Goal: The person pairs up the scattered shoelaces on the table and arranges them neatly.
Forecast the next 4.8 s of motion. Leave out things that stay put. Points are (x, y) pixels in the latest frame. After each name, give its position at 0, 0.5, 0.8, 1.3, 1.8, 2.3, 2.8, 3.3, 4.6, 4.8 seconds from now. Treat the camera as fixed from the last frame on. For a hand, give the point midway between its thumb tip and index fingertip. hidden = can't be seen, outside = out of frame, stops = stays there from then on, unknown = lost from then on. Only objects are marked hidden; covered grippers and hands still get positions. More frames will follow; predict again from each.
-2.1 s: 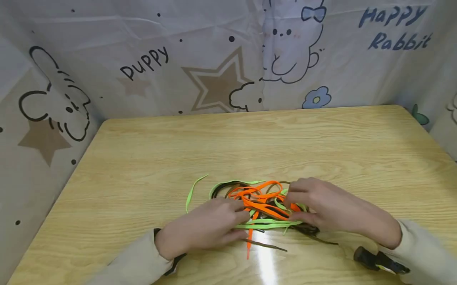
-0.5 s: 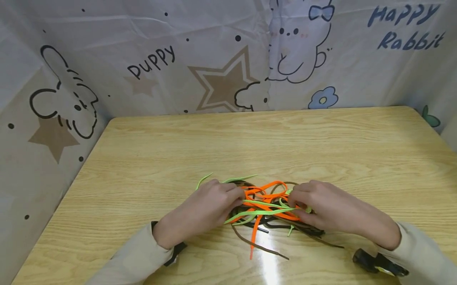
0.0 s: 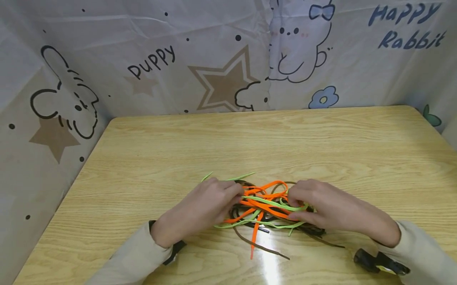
neon green shoelace: (266, 202) (264, 167) (260, 145) (266, 127) (265, 127) (261, 133) stops
left hand: (235, 197) (205, 167) (184, 151) (167, 125) (167, 128) (160, 137) (158, 137) (173, 143) (210, 218) (210, 217)
right hand: (286, 213) (308, 171) (338, 142) (353, 124) (349, 122) (350, 129) (351, 131) (327, 142) (303, 218) (302, 217)

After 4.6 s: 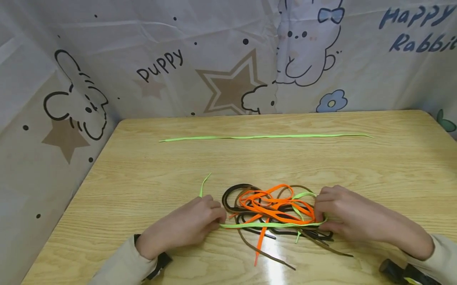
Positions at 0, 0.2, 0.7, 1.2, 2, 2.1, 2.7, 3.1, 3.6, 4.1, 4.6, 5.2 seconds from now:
neon green shoelace: (268, 225) (269, 223) (268, 222) (269, 214) (272, 206) (272, 206) (269, 168) (267, 155) (265, 140) stops
left hand: (215, 222) (215, 220) (212, 220) (213, 214) (204, 206) (202, 205) (164, 172) (159, 153) (164, 137) (164, 143) stops
right hand: (310, 224) (310, 223) (310, 223) (316, 215) (324, 208) (325, 207) (361, 169) (366, 151) (355, 136) stops

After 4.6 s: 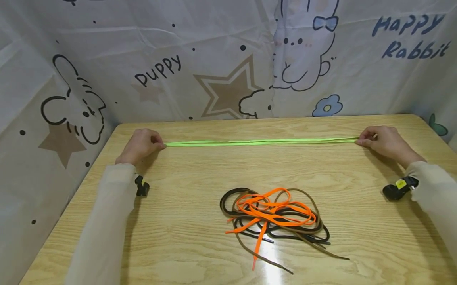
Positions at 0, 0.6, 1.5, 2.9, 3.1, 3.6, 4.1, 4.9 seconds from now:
orange shoelace: (272, 216) (272, 216) (272, 216) (270, 218) (271, 216) (271, 210) (272, 202) (269, 186)
left hand: (162, 147) (159, 147) (209, 161) (255, 213) (255, 212) (252, 209) (247, 200) (236, 185)
right hand: (348, 140) (349, 140) (312, 151) (275, 221) (275, 218) (278, 211) (280, 200) (287, 189)

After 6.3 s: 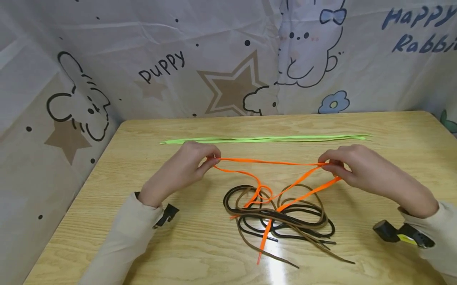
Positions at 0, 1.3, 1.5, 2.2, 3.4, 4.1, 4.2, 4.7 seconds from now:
orange shoelace: (270, 162) (269, 150) (268, 153) (267, 158) (265, 154) stops
left hand: (216, 161) (189, 153) (183, 153) (169, 155) (154, 154) stops
right hand: (312, 168) (347, 149) (347, 151) (352, 153) (363, 150) stops

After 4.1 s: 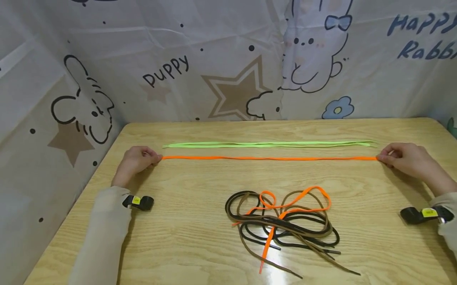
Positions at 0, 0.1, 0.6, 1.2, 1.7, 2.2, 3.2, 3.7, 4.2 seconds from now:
left hand: (157, 158) (158, 158) (158, 156) (157, 152) (156, 152) (153, 148) (257, 198) (250, 202) (241, 193)
right hand: (369, 156) (370, 156) (370, 154) (368, 151) (368, 151) (367, 148) (310, 179) (306, 193) (318, 186)

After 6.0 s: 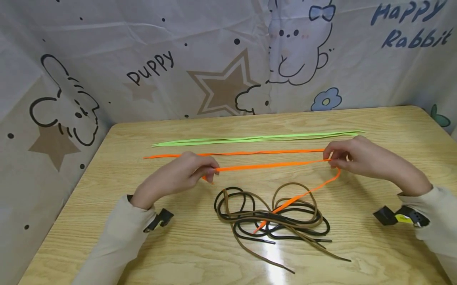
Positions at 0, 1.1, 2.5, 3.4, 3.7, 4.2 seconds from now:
orange shoelace: (293, 164) (270, 147) (262, 154) stops
left hand: (211, 172) (166, 149) (142, 156) (147, 156) (148, 159) (147, 162)
right hand: (319, 162) (353, 147) (370, 144) (362, 150) (358, 147) (355, 148)

